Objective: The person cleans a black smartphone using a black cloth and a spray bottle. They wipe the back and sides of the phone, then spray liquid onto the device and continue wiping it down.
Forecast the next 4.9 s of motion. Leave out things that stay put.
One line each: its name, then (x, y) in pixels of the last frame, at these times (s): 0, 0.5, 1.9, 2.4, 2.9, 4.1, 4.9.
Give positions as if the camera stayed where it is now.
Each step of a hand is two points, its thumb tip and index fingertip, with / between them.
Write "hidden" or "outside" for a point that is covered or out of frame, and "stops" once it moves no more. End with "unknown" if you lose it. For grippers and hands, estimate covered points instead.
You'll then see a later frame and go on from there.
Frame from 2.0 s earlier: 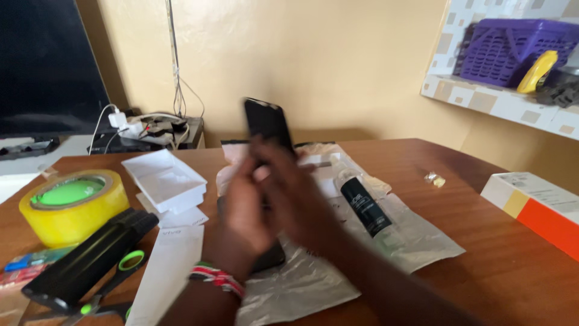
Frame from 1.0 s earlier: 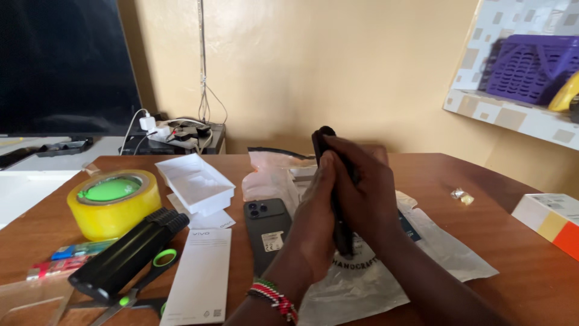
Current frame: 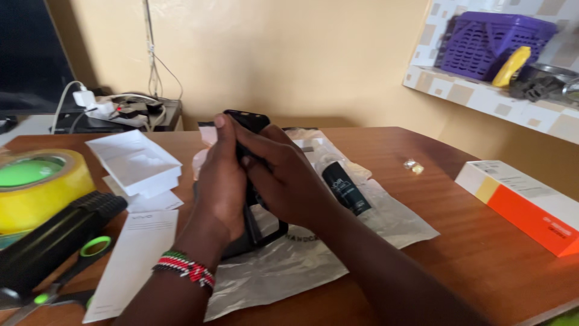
black phone case: (254, 181) (257, 188) (235, 184) (264, 179) (251, 182) (256, 197) (249, 195)
black cloth: (244, 156) (257, 149) (281, 186) (272, 208) stops
clear spray bottle with dark label: (343, 188) (343, 188) (343, 188) (346, 195) (320, 193) (309, 187) (301, 197)
left hand: (220, 123)/(252, 132) (220, 125)/(254, 134) (210, 121)/(225, 119) (243, 147)/(248, 134) (229, 135)/(223, 123) (247, 129)/(259, 138) (241, 124)/(245, 140)
right hand: (257, 160)/(236, 119) (262, 148)/(254, 123) (277, 155)/(279, 148) (309, 169)/(328, 138) (294, 147)/(272, 124) (280, 159)/(264, 129) (266, 170)/(258, 131)

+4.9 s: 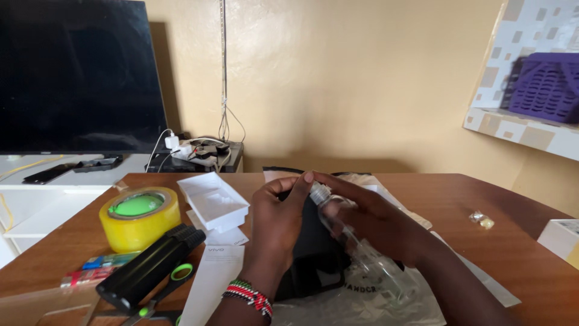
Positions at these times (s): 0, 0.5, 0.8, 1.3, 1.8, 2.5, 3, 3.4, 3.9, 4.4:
black phone case: (312, 240) (305, 215) (311, 205) (290, 200) (281, 201) (275, 196) (274, 205) (290, 207) (290, 208) (255, 200)
clear spray bottle with dark label: (364, 249) (364, 254) (356, 254) (379, 251) (392, 253) (395, 246) (391, 261) (410, 246) (405, 244) (402, 230)
left hand: (308, 176)/(309, 189) (290, 193)/(273, 164) (287, 172)/(314, 182) (258, 168)/(307, 177) (250, 169)/(291, 167) (264, 179)/(270, 190) (250, 173)/(283, 175) (256, 169)/(300, 172) (260, 169)/(301, 173) (237, 187)/(263, 180)
right hand: (328, 218)/(321, 180) (328, 231)/(319, 170) (324, 225)/(321, 164) (328, 222)/(327, 162) (333, 223)/(327, 165) (336, 210)/(342, 156) (321, 230)/(323, 169) (339, 212)/(347, 157) (346, 211)/(354, 160) (345, 200)/(352, 155)

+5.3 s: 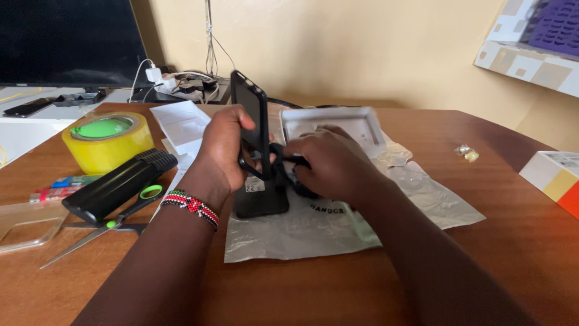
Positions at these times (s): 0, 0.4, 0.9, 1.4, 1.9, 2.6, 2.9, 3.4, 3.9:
black phone case: (251, 125) (236, 122) (276, 117) (264, 121) (270, 123) (303, 148) (289, 133) (263, 126) (300, 113)
black cloth: (297, 174) (295, 154) (287, 137) (326, 131) (265, 132) (261, 113) (255, 112) (214, 90) (274, 100)
left hand: (247, 122)/(254, 123) (233, 95)/(246, 109) (267, 90)/(288, 103) (258, 106)/(263, 93) (240, 80)/(271, 88) (273, 97)/(308, 99) (254, 84)/(301, 93) (222, 85)/(283, 91) (283, 95)/(305, 91)
right hand: (292, 184)/(284, 160) (306, 128)/(309, 114) (281, 125)/(284, 104) (369, 53)/(397, 44) (283, 126)/(282, 102) (299, 122)/(302, 91) (286, 124)/(287, 100) (270, 154)/(255, 110) (296, 122)/(312, 77)

